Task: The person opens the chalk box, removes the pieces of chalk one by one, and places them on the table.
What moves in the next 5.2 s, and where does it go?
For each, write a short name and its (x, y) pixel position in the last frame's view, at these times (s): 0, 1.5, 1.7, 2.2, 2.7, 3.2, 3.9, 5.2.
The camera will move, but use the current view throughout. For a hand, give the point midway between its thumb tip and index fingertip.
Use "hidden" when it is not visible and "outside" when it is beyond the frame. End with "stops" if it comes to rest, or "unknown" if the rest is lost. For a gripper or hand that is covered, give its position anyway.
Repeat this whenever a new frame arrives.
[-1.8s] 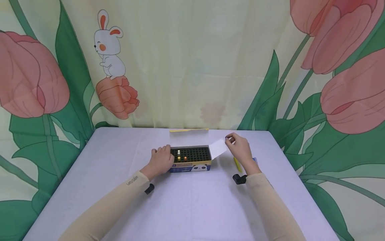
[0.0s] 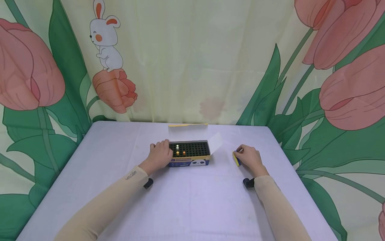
right hand: (239, 153) (212, 129) (203, 132) (184, 148) (184, 155) (185, 156) (184, 154) (183, 149)

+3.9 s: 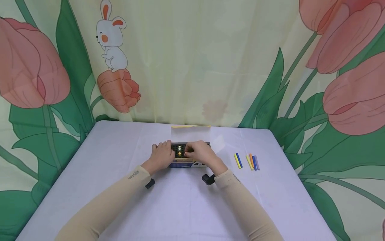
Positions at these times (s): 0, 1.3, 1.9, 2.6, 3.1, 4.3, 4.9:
orange chalk stick: (186, 155) (186, 152) (187, 146) (198, 142) (213, 142) (236, 152) (242, 160)
right hand: (186, 155) (185, 150) (188, 141) (198, 133) (211, 133) (234, 142) (241, 153)

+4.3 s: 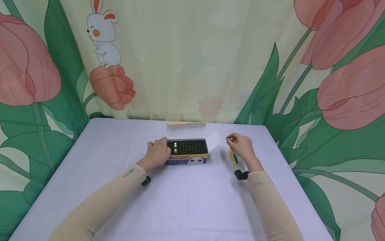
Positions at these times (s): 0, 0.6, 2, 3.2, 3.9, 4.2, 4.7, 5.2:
orange chalk stick: (232, 149) (238, 156) stops
right hand: (230, 139) (237, 149) (237, 141) (218, 117) (189, 131) (183, 140) (179, 145) (176, 149)

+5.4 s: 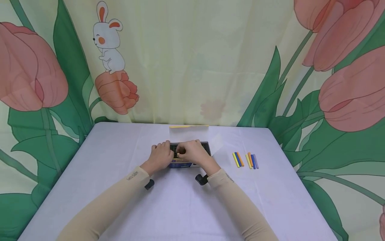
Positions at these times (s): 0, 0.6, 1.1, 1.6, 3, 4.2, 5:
golden yellow chalk stick: (178, 155) (178, 154) (178, 152) (181, 147) (210, 143) (235, 151) (244, 159)
right hand: (179, 155) (178, 153) (178, 150) (183, 141) (207, 134) (233, 144) (242, 153)

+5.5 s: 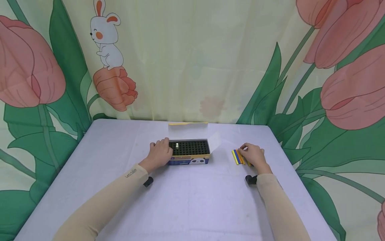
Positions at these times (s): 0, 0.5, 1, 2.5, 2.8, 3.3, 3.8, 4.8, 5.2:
white chalk stick: (177, 145) (177, 145) (177, 145) (177, 145) (177, 144) (177, 146) (177, 144) (179, 139) (185, 131)
right hand: (243, 151) (245, 149) (244, 143) (184, 139) (179, 146) (178, 147) (178, 145) (180, 137) (185, 128)

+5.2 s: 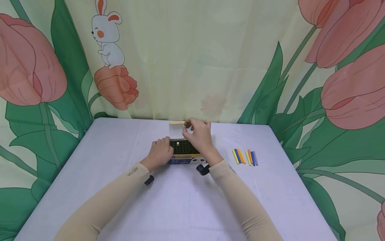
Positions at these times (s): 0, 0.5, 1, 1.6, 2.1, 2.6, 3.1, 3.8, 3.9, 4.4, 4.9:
white chalk stick: (186, 131) (193, 129) (201, 127) (212, 130) (221, 133) (230, 138) (240, 144) (245, 153) stops
right hand: (186, 127) (193, 123) (202, 123) (213, 124) (222, 125) (230, 131) (240, 139) (245, 149) (245, 150) (245, 150) (246, 145)

